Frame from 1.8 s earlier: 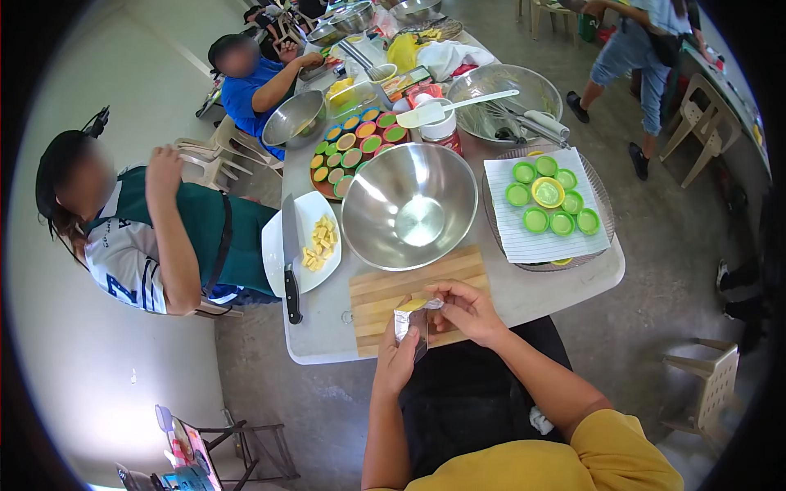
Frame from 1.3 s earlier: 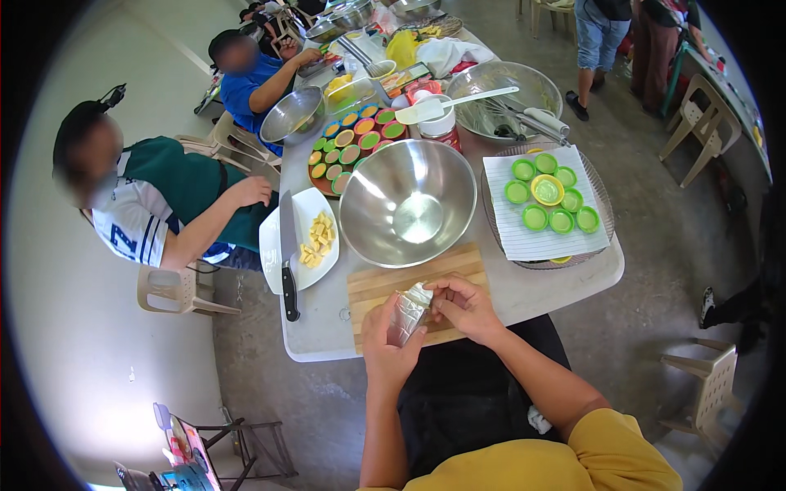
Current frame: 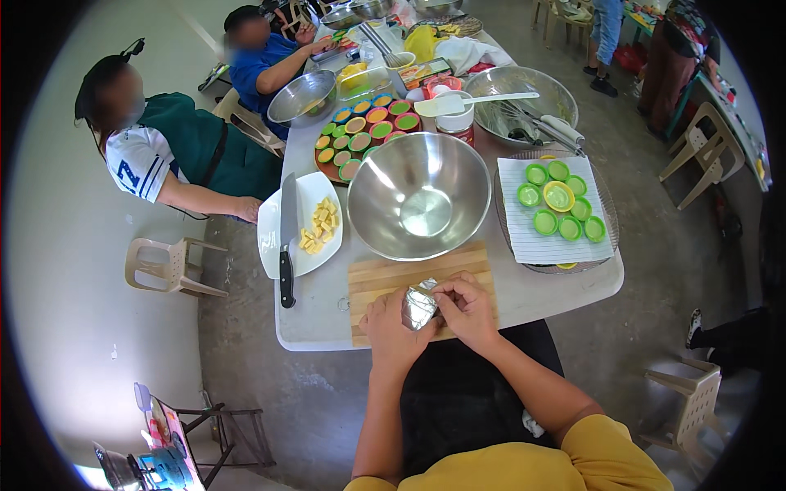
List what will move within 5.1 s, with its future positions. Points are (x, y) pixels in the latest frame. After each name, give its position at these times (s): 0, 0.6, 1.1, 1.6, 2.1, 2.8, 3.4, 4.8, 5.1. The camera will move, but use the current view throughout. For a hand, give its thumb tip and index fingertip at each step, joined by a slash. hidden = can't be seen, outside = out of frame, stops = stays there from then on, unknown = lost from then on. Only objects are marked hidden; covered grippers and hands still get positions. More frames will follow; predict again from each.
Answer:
white-handled kitchen knife: (540, 118) (540, 118) (540, 118) (540, 118) (540, 118) (546, 126) (615, 143) (542, 340) (510, 332)
left hand: (433, 321)/(404, 288) (437, 317)/(415, 283) (438, 312)/(420, 280) (440, 316)/(418, 285) (434, 324)/(410, 291) (431, 332)/(407, 300) (429, 329)/(406, 298) (427, 327)/(405, 293) (434, 324)/(411, 290)
right hand: (436, 297)/(433, 293) (445, 289)/(438, 284) (451, 285)/(444, 281) (447, 301)/(441, 296) (582, 147)/(582, 143) (555, 128)/(568, 135) (629, 213)/(627, 190) (564, 376)/(564, 358) (538, 368)/(528, 349)

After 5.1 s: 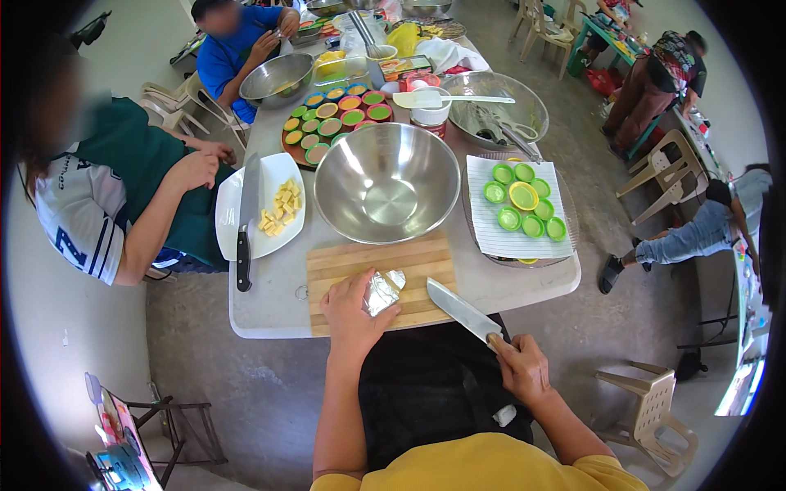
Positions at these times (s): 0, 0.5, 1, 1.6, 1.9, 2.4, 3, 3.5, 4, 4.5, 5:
foil-wrapped cheese block: (382, 292) (376, 288) (377, 290) (375, 295) (367, 301) stops
white-handled kitchen knife: (473, 320) (468, 321) (504, 324) (495, 357) (444, 336) (442, 362) (439, 360) (435, 362) (437, 340) (441, 333) (457, 324)
left hand: (396, 310)/(373, 273) (390, 308)/(367, 269) (391, 307)/(368, 271) (390, 313)/(364, 272) (384, 336)/(366, 299) (416, 352)/(412, 350) (373, 325)/(378, 325) (361, 318)/(367, 317) (432, 353)/(430, 350) (445, 368)/(446, 364) (426, 368)/(429, 368)
right hand: (503, 356)/(494, 336) (492, 349)/(477, 338) (527, 359)/(526, 335) (512, 380)/(506, 356) (481, 381)/(467, 356) (468, 389)/(455, 379) (469, 386)/(456, 381) (467, 386)/(452, 382) (470, 377)/(456, 369) (470, 373)/(456, 363) (480, 365)/(469, 366)

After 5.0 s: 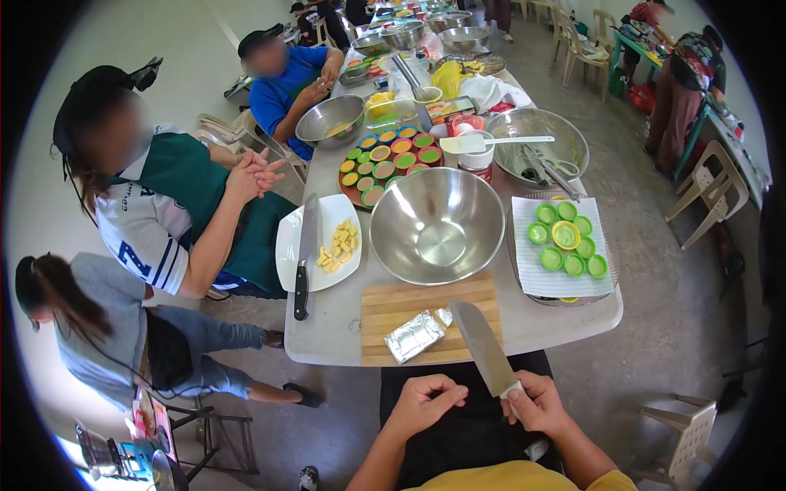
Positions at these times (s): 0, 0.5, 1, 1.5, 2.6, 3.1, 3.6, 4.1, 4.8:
white-handled kitchen knife: (489, 357) (466, 380) (490, 359) (474, 376) (458, 394) (474, 382) (465, 385) (477, 363) (486, 356)
left hand: (460, 395)/(463, 395) (466, 397)/(469, 393) (437, 382)/(439, 389) (414, 367)/(418, 371) (393, 355)/(395, 358) (400, 356)/(406, 361) (436, 362)/(440, 369) (464, 380)/(463, 384) (476, 383)/(474, 387)
right hand: (507, 394)/(498, 395) (492, 409)/(483, 408) (508, 396)/(498, 399) (495, 408)/(489, 409) (484, 419)/(480, 414) (496, 408)/(490, 408) (489, 412)/(484, 408) (498, 391)/(493, 392) (506, 384)/(501, 390)

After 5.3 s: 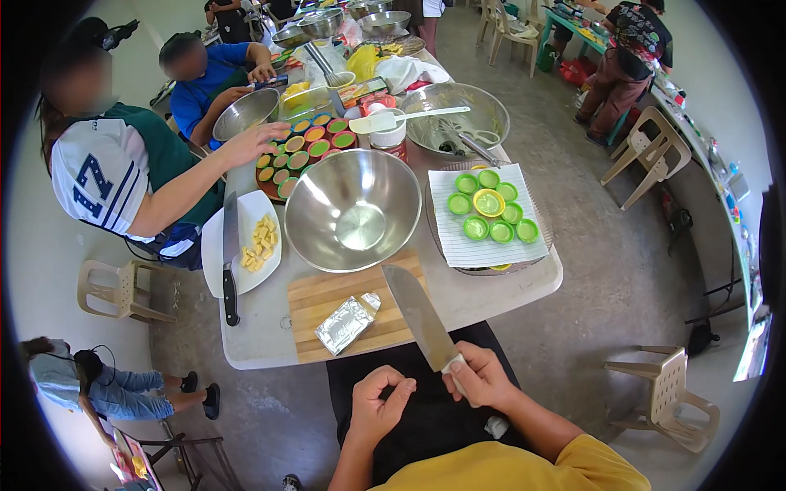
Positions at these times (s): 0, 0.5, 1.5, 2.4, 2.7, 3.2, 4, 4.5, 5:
foil-wrapped cheese block: (346, 324) (346, 324) (354, 308) (351, 308) (352, 311) (355, 307) (358, 307) (358, 308) (330, 304)
white-handled kitchen knife: (429, 330) (427, 350) (411, 306) (406, 299) (405, 302) (389, 309) (380, 309) (387, 306) (385, 297)
left hand: (414, 384)/(408, 388) (413, 397)/(410, 404) (363, 316)/(340, 288) (357, 316)/(338, 289) (360, 319)/(341, 291) (367, 313)/(347, 287) (369, 312)/(353, 290) (366, 315)/(349, 291) (341, 310)/(320, 294)
right hand: (447, 368)/(442, 376) (449, 385)/(443, 390) (437, 350)/(426, 313) (432, 345)/(418, 307) (433, 345)/(418, 308) (427, 352)/(408, 314) (425, 357)/(401, 318) (427, 349)/(404, 315) (422, 328)/(400, 308)

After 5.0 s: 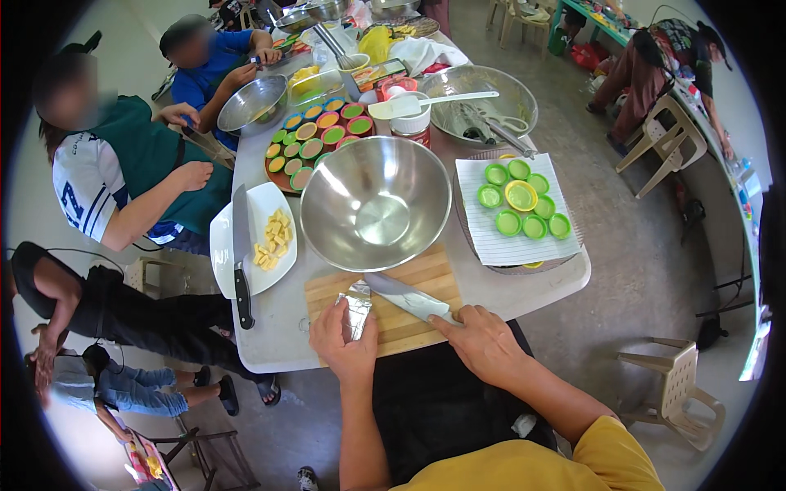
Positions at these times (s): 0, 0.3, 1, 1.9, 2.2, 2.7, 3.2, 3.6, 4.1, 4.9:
foil-wrapped cheese block: (356, 311) (352, 312) (341, 312) (341, 312) (346, 309) (342, 307) stops
white-handled kitchen knife: (418, 303) (411, 300) (394, 284) (394, 283) stops
yellow mold cup with green filling: (521, 195) (521, 195) (521, 195) (521, 195) (521, 195) (521, 195) (522, 198) (518, 192) (523, 195) (442, 312)
left hand: (370, 318)/(346, 302) (364, 317)/(339, 303) (345, 325)/(321, 306) (343, 325)/(320, 307) (352, 324)/(327, 304) (356, 317)/(333, 298) (356, 319)/(330, 300) (353, 314)/(326, 295) (351, 318)/(323, 301) (337, 331)/(305, 309)
right hand: (459, 338)/(436, 317) (452, 334)/(428, 315) (414, 311)/(402, 291) (410, 306)/(397, 285) (416, 304)/(405, 281) (467, 315)/(467, 287) (530, 214)/(530, 164) (529, 206)/(515, 155) (525, 211)/(515, 157) (433, 351)/(393, 297)

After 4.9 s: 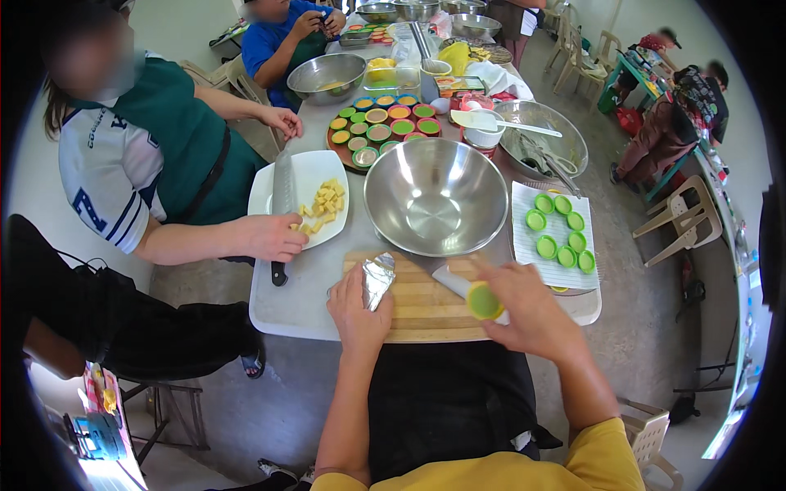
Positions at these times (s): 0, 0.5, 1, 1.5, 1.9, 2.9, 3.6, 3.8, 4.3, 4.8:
yellow mold cup with green filling: (485, 300) (418, 300) (410, 285) stops
small green mold cup: (547, 247) (547, 247) (547, 247) (547, 247) (551, 242) (556, 249) (430, 318) (412, 313) (407, 306) (407, 307)
small green mold cup: (566, 255) (566, 255) (566, 255) (566, 255) (570, 248) (579, 250) (487, 312) (462, 308) (450, 298) (456, 296)
left hand: (383, 295)/(359, 265) (374, 295)/(338, 261) (384, 287)/(352, 255) (458, 284)/(448, 253) (566, 254)/(566, 221) (565, 257)/(568, 228) (442, 327)/(435, 303) (423, 322)/(412, 298) (414, 317)/(403, 288) (385, 299)/(369, 273)
right hand: (490, 322)/(477, 260) (413, 320)/(403, 273) (420, 311)/(418, 266) (583, 264)/(585, 224) (588, 254)/(587, 212) (590, 257)/(594, 212) (499, 324)/(495, 278) (471, 322)/(465, 277) (455, 312)/(448, 263) (491, 298)/(481, 265)

